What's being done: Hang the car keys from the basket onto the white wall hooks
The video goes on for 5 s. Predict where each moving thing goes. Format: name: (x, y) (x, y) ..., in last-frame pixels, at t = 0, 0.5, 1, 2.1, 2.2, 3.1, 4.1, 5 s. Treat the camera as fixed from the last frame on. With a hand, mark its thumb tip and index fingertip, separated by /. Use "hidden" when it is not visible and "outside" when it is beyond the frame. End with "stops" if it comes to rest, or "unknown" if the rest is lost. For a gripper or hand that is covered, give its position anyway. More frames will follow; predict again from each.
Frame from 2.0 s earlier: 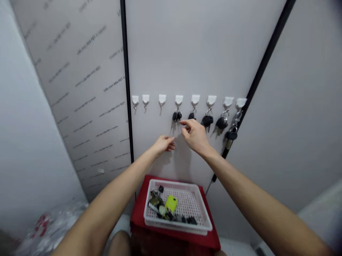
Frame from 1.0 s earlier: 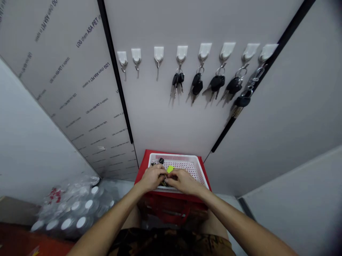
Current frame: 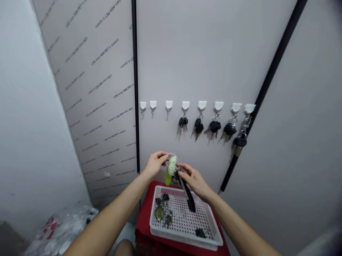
keychain with green charms and black strap: (174, 173) (177, 177) (172, 172) (157, 158) (159, 159) (166, 152) (162, 151) (162, 151)
small black-headed key set: (200, 233) (200, 233) (200, 233) (200, 233) (200, 233) (200, 233) (175, 183) (163, 160)
left hand: (170, 157)/(171, 158) (171, 162)/(172, 164) (164, 157)/(166, 158) (169, 128)/(171, 135) (169, 128)/(172, 135) (164, 148)/(161, 139) (174, 188)/(176, 190) (166, 161)/(168, 160)
right hand: (178, 174)/(174, 167) (185, 174)/(182, 171) (192, 185)/(187, 180) (166, 119)/(168, 119) (169, 116)/(172, 115) (176, 149)/(173, 145) (176, 184)/(175, 180) (167, 157)/(166, 152)

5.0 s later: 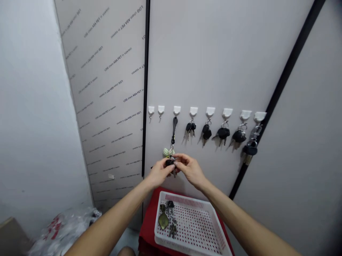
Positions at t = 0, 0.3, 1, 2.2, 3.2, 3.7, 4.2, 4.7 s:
key bunch with brass pendant: (167, 218) (167, 218) (167, 218) (168, 218) (175, 198) (170, 192) (165, 181) (166, 185)
small black-headed key set: (170, 165) (167, 146) (160, 120) (159, 124) stops
left hand: (174, 166)/(175, 165) (170, 147)/(172, 150) (159, 118)/(160, 122) (163, 208)/(167, 206) (173, 196)/(175, 191) (167, 186)/(167, 186) (162, 166)/(163, 166) (163, 163)/(164, 164)
right hand: (175, 162)/(173, 157) (170, 143)/(167, 141) (165, 123)/(160, 116) (173, 212)/(167, 203) (177, 188)/(174, 187) (179, 182)/(176, 183) (179, 179)/(173, 178) (168, 174)/(167, 178)

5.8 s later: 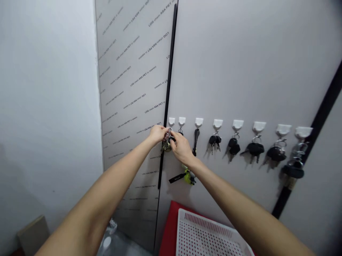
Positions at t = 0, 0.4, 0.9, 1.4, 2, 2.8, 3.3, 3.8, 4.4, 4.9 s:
key bunch with brass pendant: (167, 141) (168, 142) (173, 143) (173, 143) (173, 143) (173, 143) (174, 138) (171, 130) (162, 130) (162, 129)
left hand: (170, 129)/(169, 135) (168, 131)/(169, 138) (159, 181)/(159, 179) (197, 160)/(180, 135) (234, 157)/(211, 123) (222, 160)/(218, 141) (178, 141)/(174, 140) (175, 125)/(172, 127) (172, 128)/(170, 128) (173, 124)/(169, 127)
right hand: (172, 140)/(169, 131) (171, 141)/(168, 136) (200, 196)/(193, 193) (243, 183)/(241, 157) (269, 160)/(294, 130) (257, 168)/(250, 148) (243, 189)/(233, 183) (230, 151)/(225, 145) (221, 144)/(220, 137) (221, 143)/(219, 146)

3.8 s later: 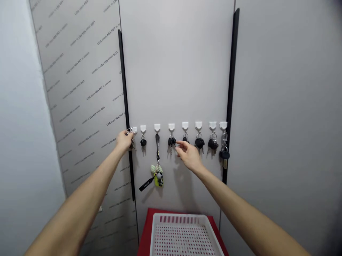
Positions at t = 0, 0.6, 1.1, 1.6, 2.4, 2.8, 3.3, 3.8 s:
key bunch with brass pendant: (131, 139) (121, 141) (120, 141) (132, 146) hidden hidden (186, 255) (186, 255)
bunch of small black keys: (172, 142) (172, 142) (171, 142) (173, 137) (175, 175) (195, 227) hidden hidden
left hand: (134, 134)/(132, 137) (132, 138)/(132, 137) (132, 133)/(130, 136) (139, 133)/(138, 131) unknown
right hand: (177, 150)/(175, 145) (173, 144)/(174, 139) (173, 143)/(174, 146) (177, 133)/(175, 135) (180, 173)/(178, 175) (198, 227)/(197, 229) (201, 206)/(196, 204) (186, 146)/(189, 142)

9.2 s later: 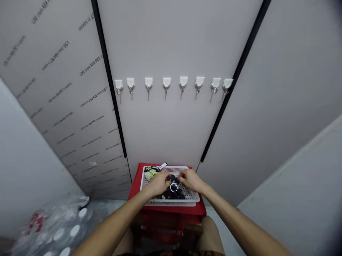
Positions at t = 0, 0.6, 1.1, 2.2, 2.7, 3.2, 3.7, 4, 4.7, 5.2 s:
black key with metal clip: (175, 186) (175, 191) (175, 191) (171, 181) (169, 184) (194, 163) (226, 110) (218, 116) stops
left hand: (170, 180)/(173, 179) (176, 115)/(179, 138) (172, 133)/(175, 152) (168, 184)/(169, 177) (170, 177)/(169, 181) (193, 156)/(195, 155) (220, 123)/(224, 115) (199, 136)/(201, 131) (165, 179)/(168, 174) (167, 179)/(169, 177)
right hand: (179, 175)/(183, 180) (205, 117)/(198, 139) (189, 133)/(187, 152) (178, 178)/(178, 183) (174, 184)/(175, 187) (197, 156)/(199, 157) (233, 97)/(231, 99) (226, 102)/(225, 104) (173, 181)/(169, 176) (172, 183)/(168, 181)

